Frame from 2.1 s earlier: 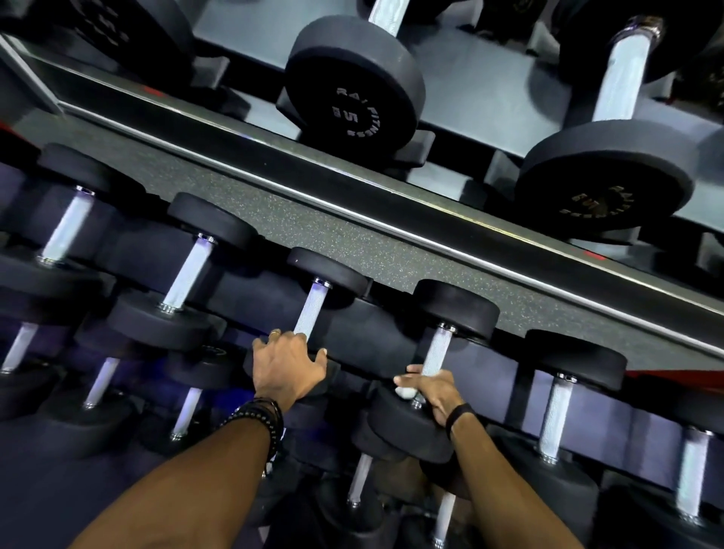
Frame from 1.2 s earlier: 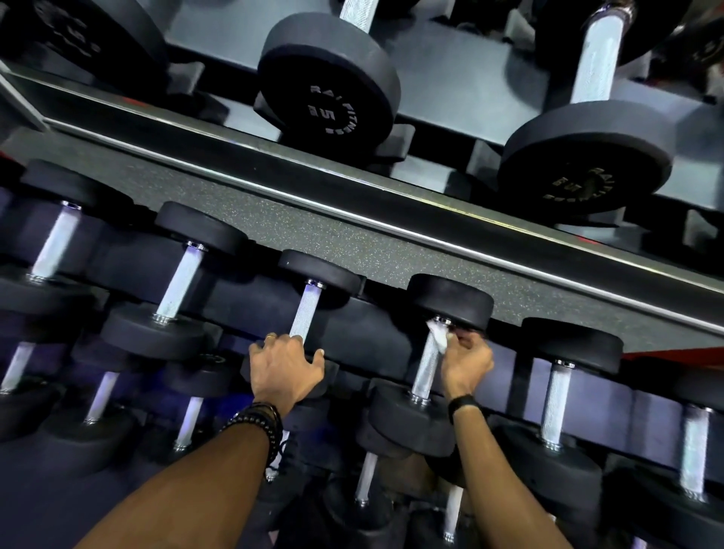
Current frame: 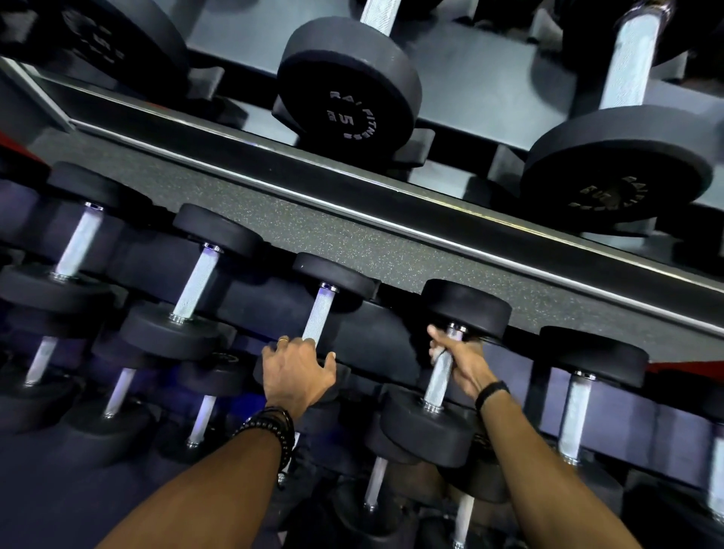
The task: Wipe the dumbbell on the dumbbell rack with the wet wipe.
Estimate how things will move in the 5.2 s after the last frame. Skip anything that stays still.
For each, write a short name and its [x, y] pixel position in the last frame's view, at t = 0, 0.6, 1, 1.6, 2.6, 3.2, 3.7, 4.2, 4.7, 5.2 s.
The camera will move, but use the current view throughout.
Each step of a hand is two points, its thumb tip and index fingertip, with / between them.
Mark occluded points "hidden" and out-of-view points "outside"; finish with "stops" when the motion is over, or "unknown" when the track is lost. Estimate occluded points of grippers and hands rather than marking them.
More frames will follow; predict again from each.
white wet wipe: [437, 353] [428, 383] [435, 366] [441, 386] [454, 334] [432, 324] [441, 328] [463, 339] [447, 332] [475, 415]
left hand: [331, 354]/[307, 361] [330, 355]/[307, 362] [330, 355]/[308, 362] [331, 356]/[309, 362] [333, 355]/[310, 362] [333, 355]/[311, 361] [334, 356]/[310, 366] [338, 355]/[310, 362] [339, 355]/[311, 362] [347, 378]/[321, 365]
right hand: [426, 333]/[431, 338] [416, 398]/[428, 384] [431, 374]/[448, 379] [456, 400]/[445, 402] [443, 363]/[448, 341] [426, 334]/[425, 325] [444, 326]/[457, 343] [456, 344]/[447, 337] [435, 336]/[438, 335] [481, 418]/[476, 407]

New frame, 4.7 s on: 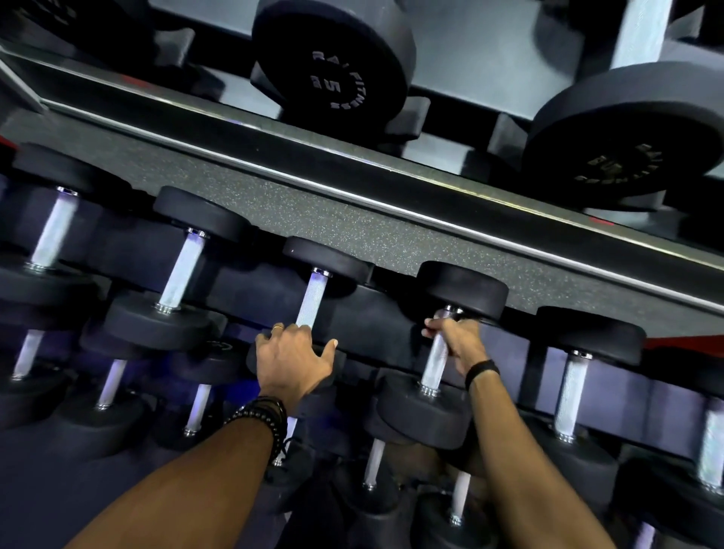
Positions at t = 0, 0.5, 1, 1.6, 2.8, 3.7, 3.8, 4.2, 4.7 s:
white wet wipe: [443, 315] [473, 397] [611, 489] [626, 463] [554, 429] [555, 421] [550, 423] [560, 407] [580, 398]
left hand: [333, 341]/[305, 349] [342, 364]/[316, 352] [455, 457]/[445, 392] [479, 401]/[439, 392] [452, 378]/[434, 400] [460, 372]/[433, 396] stops
right hand: [432, 319]/[434, 318] [479, 400]/[474, 390] [620, 504]/[641, 486] [639, 470]/[634, 465] [565, 432]/[547, 404] [537, 401]/[533, 400] [536, 415]/[534, 402] [571, 404]/[593, 406] [586, 409]/[586, 400]

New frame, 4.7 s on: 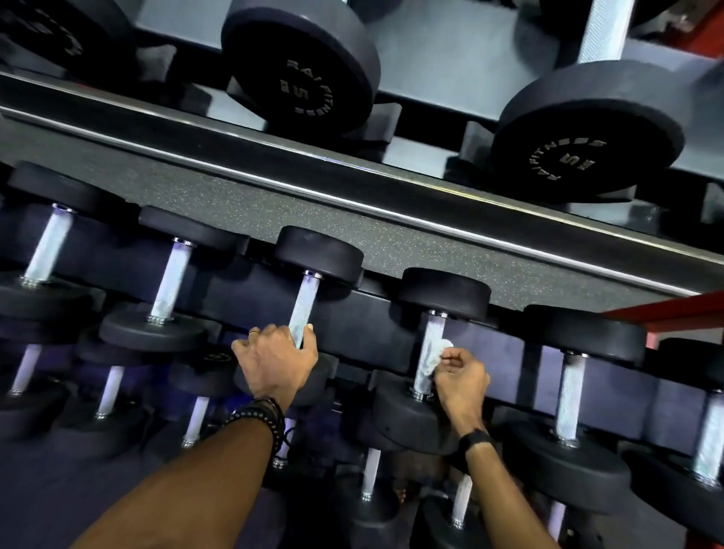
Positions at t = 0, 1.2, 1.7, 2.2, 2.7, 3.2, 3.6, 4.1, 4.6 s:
white wet wipe: [436, 355] [422, 374] [427, 344] [427, 369] [437, 356] [433, 323] [423, 324] [446, 331] [537, 424]
left hand: [307, 330]/[288, 356] [307, 331]/[288, 357] [307, 331]/[287, 355] [306, 332]/[287, 357] [307, 332]/[288, 356] [307, 332]/[287, 357] [307, 332]/[288, 358] [311, 332]/[289, 358] [357, 390]/[332, 355]
right hand: [442, 366]/[439, 357] [436, 368]/[418, 365] [402, 331]/[410, 329] [420, 372]/[444, 375] [444, 365]/[438, 359] [418, 333]/[427, 320] [420, 313]/[428, 330] [439, 325]/[431, 332] [557, 430]/[559, 419]

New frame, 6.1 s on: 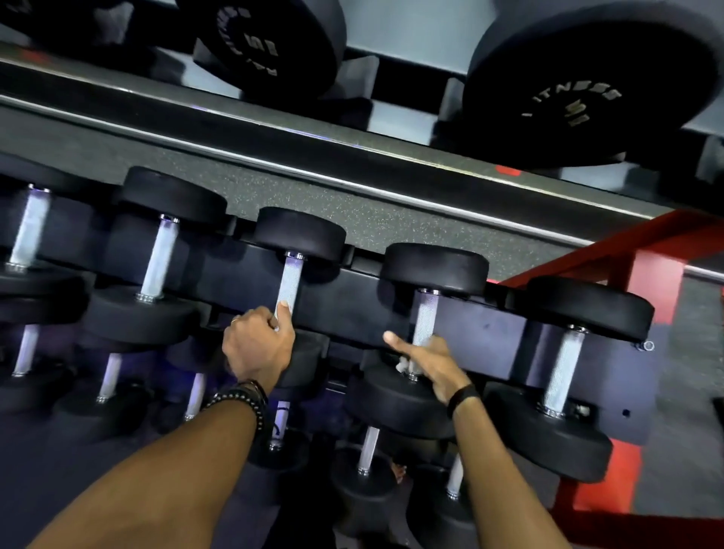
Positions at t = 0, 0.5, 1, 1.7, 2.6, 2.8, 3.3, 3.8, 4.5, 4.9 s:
white wet wipe: [406, 364] [406, 367] [419, 357] [435, 317] [411, 352] [407, 337] [434, 303] [409, 313] [420, 319] [413, 323]
right hand: [387, 337]/[401, 349] [403, 380]/[412, 356] [426, 365]/[431, 363] [437, 318]/[439, 332] [398, 332]/[404, 336] [394, 314]/[406, 315] [423, 308]/[436, 308] [441, 300]/[443, 300] [399, 304]/[406, 295] [417, 293]/[439, 314]

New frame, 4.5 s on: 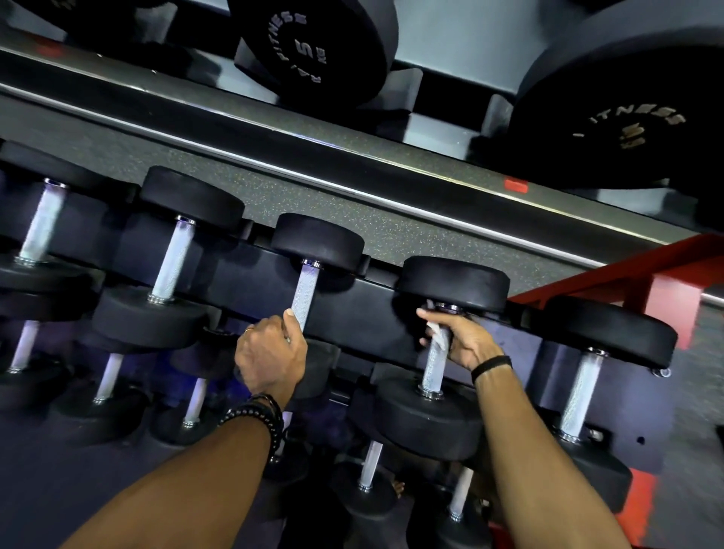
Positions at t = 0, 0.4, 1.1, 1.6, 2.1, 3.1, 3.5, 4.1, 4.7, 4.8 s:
white wet wipe: [437, 334] [428, 337] [451, 327] [456, 317] [586, 426] [555, 416] [550, 423] [582, 428] [597, 372] [590, 420]
left hand: [288, 314]/[284, 343] [285, 313]/[283, 343] [295, 310]/[288, 343] [298, 315]/[289, 345] [410, 392]/[402, 392] [470, 378]/[457, 400] [467, 376]/[457, 402] stops
right hand: [415, 318]/[423, 309] [434, 307]/[455, 330] [447, 316]/[445, 314] [454, 317]/[448, 318] [601, 437]/[595, 420] [573, 422]/[572, 429] [544, 416]/[558, 413] [591, 430]/[592, 424] [600, 394]/[595, 388] [592, 419]/[590, 407]

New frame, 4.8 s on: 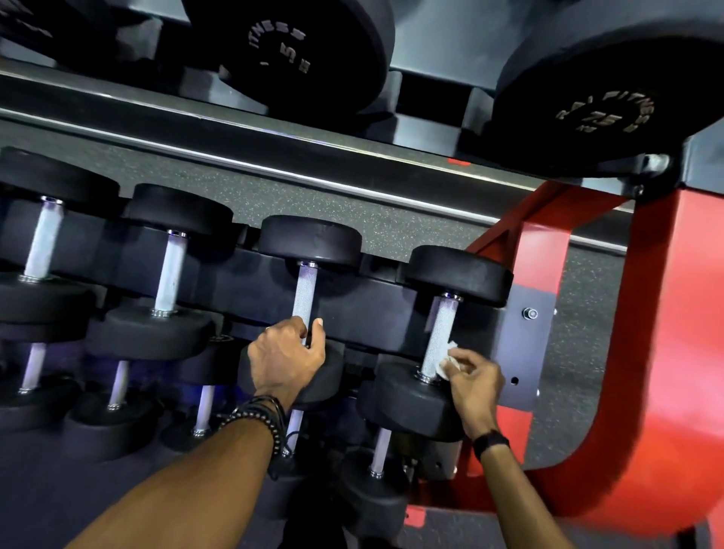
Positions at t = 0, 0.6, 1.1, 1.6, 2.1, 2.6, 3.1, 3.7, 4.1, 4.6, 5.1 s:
white wet wipe: [447, 361] [426, 321] [425, 365] [444, 311] [457, 313] [446, 342] [465, 306] [434, 295] [446, 303] [518, 407] outside
left hand: [318, 322]/[305, 347] [318, 323]/[303, 347] [319, 324]/[304, 348] [317, 323]/[303, 347] [320, 324]/[305, 348] [318, 325]/[304, 349] [318, 323]/[304, 346] [321, 325]/[305, 348] [323, 326]/[305, 349] [365, 372]/[350, 370] outside
right hand: [448, 360]/[448, 350] [432, 333]/[424, 321] [416, 352]/[429, 344] [458, 314]/[458, 314] [458, 332]/[452, 328] [452, 347]/[438, 348] [442, 317]/[456, 309] [424, 294]/[429, 302] [454, 309]/[444, 317] [521, 407]/[536, 414] outside

